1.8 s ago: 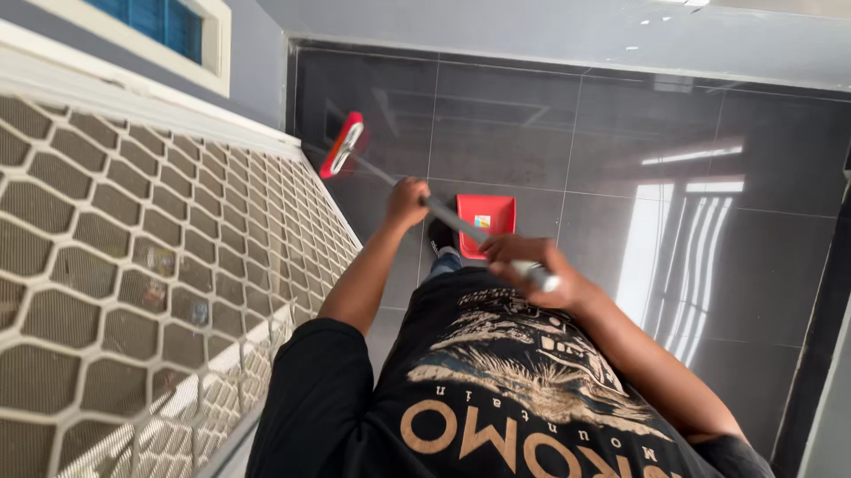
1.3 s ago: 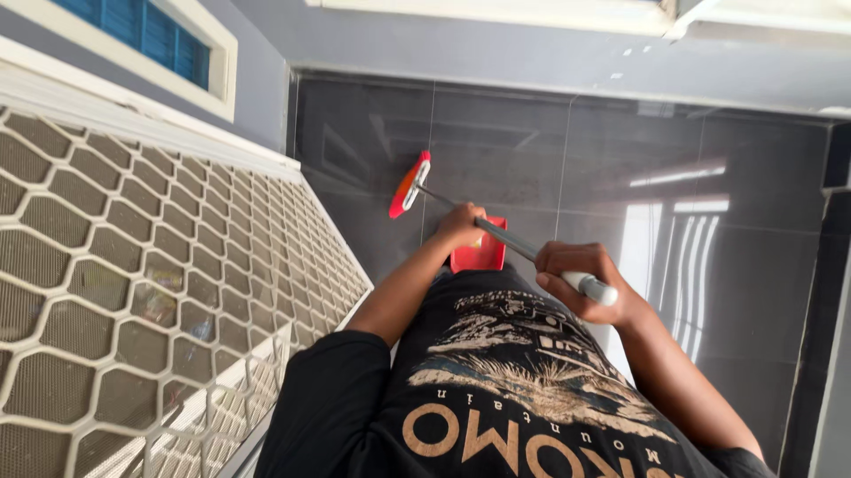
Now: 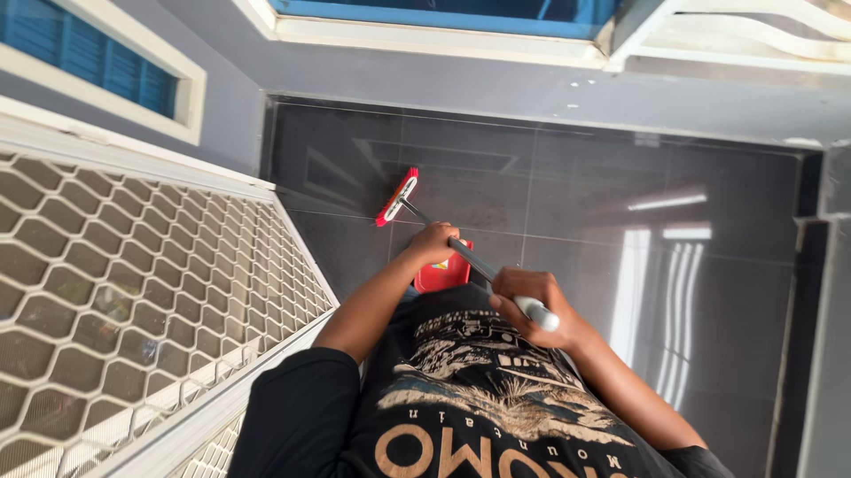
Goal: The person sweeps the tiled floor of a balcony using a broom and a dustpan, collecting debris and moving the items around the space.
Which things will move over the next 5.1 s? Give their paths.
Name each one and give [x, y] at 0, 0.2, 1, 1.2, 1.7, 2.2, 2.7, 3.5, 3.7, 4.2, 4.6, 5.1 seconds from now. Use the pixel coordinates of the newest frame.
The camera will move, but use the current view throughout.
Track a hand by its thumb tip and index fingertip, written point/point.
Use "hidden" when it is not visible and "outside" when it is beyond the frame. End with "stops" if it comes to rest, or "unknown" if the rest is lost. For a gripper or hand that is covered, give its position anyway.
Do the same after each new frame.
red broom with gray handle: [455, 244] [447, 238] [448, 227] [433, 210] [482, 252] [471, 221] [488, 257] [456, 236] [440, 226] [446, 241] [361, 217] [400, 224]
left hand: [465, 243]/[458, 244] [455, 241]/[441, 241] [460, 231]/[454, 230] [445, 213]/[442, 212] [491, 265]/[486, 259] [488, 237]/[473, 227] [489, 270]/[486, 264] [472, 244]/[466, 237] [462, 226]/[456, 221] [468, 246]/[458, 241] [387, 209]/[381, 212] [432, 226]/[429, 222]
right hand: [495, 299]/[509, 305] [503, 299]/[518, 305] [475, 283]/[492, 297] [468, 267]/[477, 276] [515, 288]/[520, 303] [479, 274]/[485, 277] [526, 296]/[535, 314] [483, 278]/[495, 286] [456, 268]/[460, 274] [474, 269]/[485, 282] [395, 244]/[416, 255] [409, 252]/[430, 255]

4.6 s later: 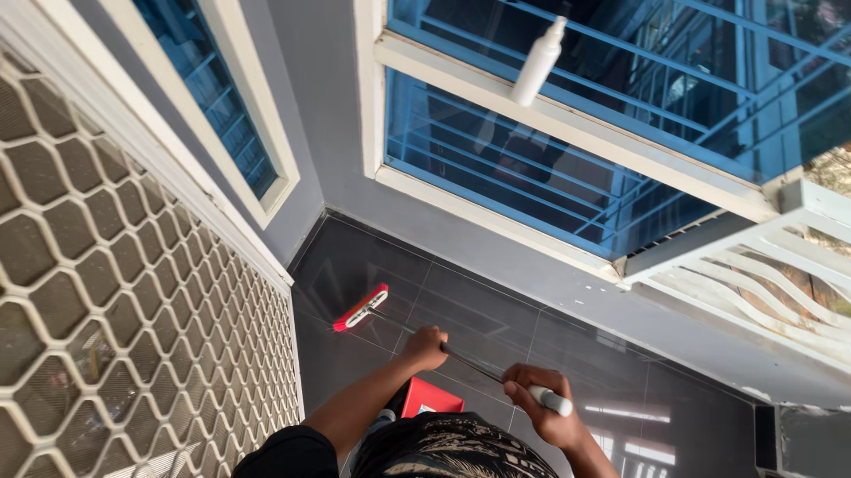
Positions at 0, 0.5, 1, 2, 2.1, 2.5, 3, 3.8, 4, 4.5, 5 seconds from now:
red broom with gray handle: [445, 349] [475, 366] [502, 375] [536, 423] [537, 435] [544, 396] [552, 433] [546, 383] [573, 384] [618, 433] [593, 435]
left hand: [449, 347]/[442, 348] [484, 376]/[480, 372] [504, 379]/[496, 376] [530, 441]/[518, 427] [527, 449]/[518, 434] [533, 408]/[525, 395] [522, 437]/[518, 427] [560, 397]/[555, 390] [596, 395]/[573, 395] outside/[636, 476] [608, 465]/[594, 461]
right hand: [507, 387]/[524, 404] [514, 398]/[530, 407] [541, 418]/[551, 423] [586, 440]/[588, 462] [589, 451]/[595, 473] [582, 435]/[591, 454] [617, 462]/outside [596, 431]/[620, 392] [540, 420]/[565, 389] [566, 412]/[569, 420] [552, 415]/[562, 422]

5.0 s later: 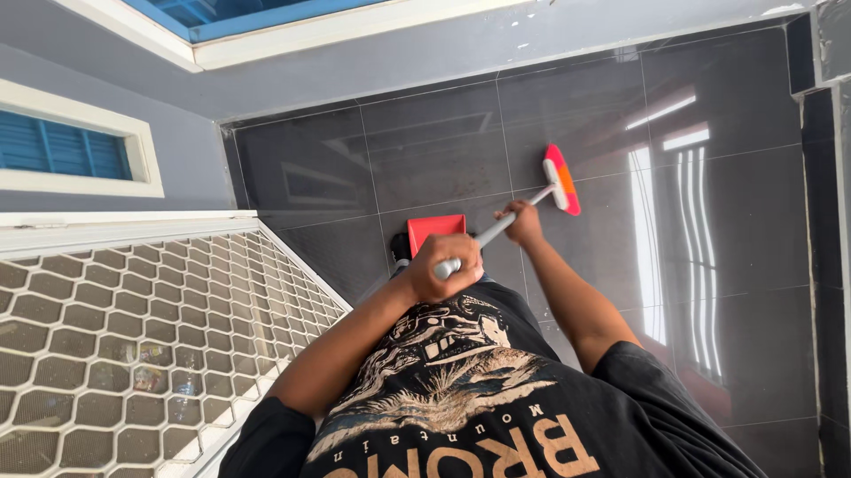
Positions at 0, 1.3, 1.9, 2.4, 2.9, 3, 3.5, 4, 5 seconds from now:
red broom with gray handle: [508, 219] [427, 229] [449, 209] [432, 212] [413, 236] [406, 249] [417, 249] [432, 194] [402, 207]
left hand: [479, 270]/[465, 273] [422, 308]/[396, 316] [443, 282]/[423, 286] [440, 313]/[413, 321] [418, 311]/[392, 319] [410, 317]/[384, 327] [415, 354]/[387, 358] [435, 262]/[412, 272] [438, 287]/[414, 284]
right hand: [492, 208]/[506, 208] [422, 228]/[437, 224] [442, 203]/[450, 198] [435, 206]/[439, 199] [413, 238]/[413, 226] [409, 249]/[404, 235] [429, 241]/[426, 232] [430, 184]/[431, 175] [400, 203]/[410, 192]

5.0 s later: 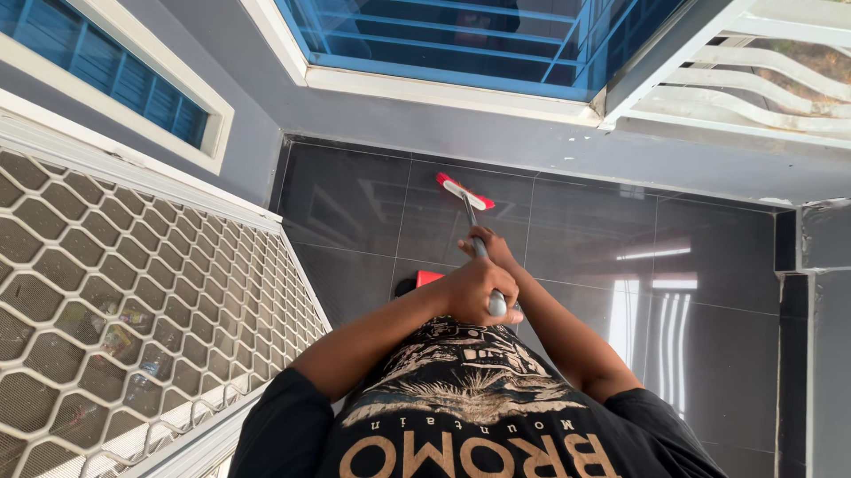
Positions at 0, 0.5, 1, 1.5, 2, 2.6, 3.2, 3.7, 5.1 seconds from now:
red broom with gray handle: [479, 244] [470, 268] [497, 236] [487, 276] [505, 262] [489, 264] [480, 251] [480, 239] [472, 254]
left hand: [521, 314]/[499, 306] [541, 320]/[513, 325] [538, 306]/[518, 299] [530, 352]/[503, 342] [502, 284]/[528, 234] [490, 277]/[483, 273] [490, 263]/[475, 254] [482, 249]/[474, 242] [481, 272]/[479, 260]
right hand: [460, 245]/[470, 238] [460, 281]/[460, 276] [474, 251]/[485, 230] [463, 280]/[474, 276] [480, 273]/[482, 263] [509, 299]/[528, 317] [483, 293]/[498, 307] [488, 305]/[501, 316] [485, 312]/[496, 315]

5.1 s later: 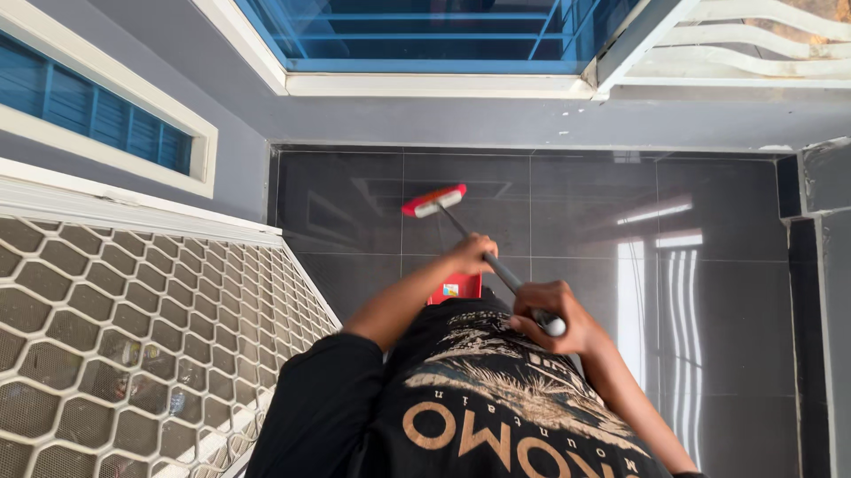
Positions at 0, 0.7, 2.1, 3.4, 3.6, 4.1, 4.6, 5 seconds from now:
red broom with gray handle: [488, 258] [467, 242] [505, 270] [503, 275] [511, 294] [447, 266] [466, 267] [514, 280]
left hand: [496, 272]/[493, 260] [471, 248]/[465, 240] [514, 280]/[506, 276] [509, 286]/[501, 280] [513, 314]/[505, 302] [458, 271]/[447, 270] [481, 267]/[468, 271] [513, 292]/[509, 284]
right hand: [514, 322]/[526, 323] [492, 284]/[492, 282] [550, 302]/[553, 314] [547, 315]/[552, 329] [559, 321]/[564, 338] [513, 304]/[519, 313] [520, 293]/[520, 299] [565, 327]/[575, 349]

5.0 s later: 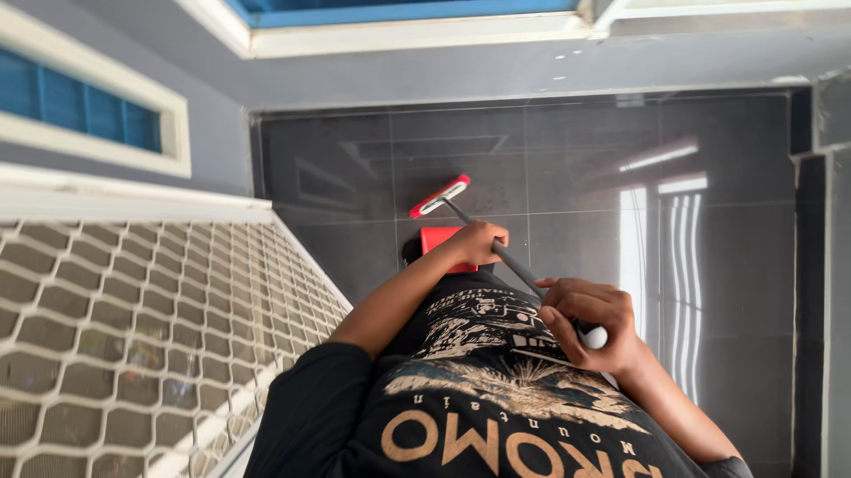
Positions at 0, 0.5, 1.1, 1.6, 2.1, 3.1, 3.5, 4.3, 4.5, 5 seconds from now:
red broom with gray handle: [499, 248] [516, 269] [540, 251] [617, 280] [750, 357] outside outside outside outside outside
red plastic dustpan: [443, 244] [443, 244] [443, 244] [461, 262] [500, 272] [746, 234] [781, 220] [820, 219] [838, 224] outside
left hand: [502, 256]/[498, 247] [514, 280]/[505, 272] [485, 273]/[466, 249] [480, 291]/[471, 288] [513, 303]/[511, 304] [733, 265]/[726, 263] [781, 256]/[770, 257] [836, 277]/[800, 269] [835, 276]/[801, 263] outside
right hand: [547, 307]/[558, 328] [579, 313]/[584, 335] [567, 266]/[571, 275] [666, 279]/[649, 280] outside/[835, 423] outside outside outside outside outside

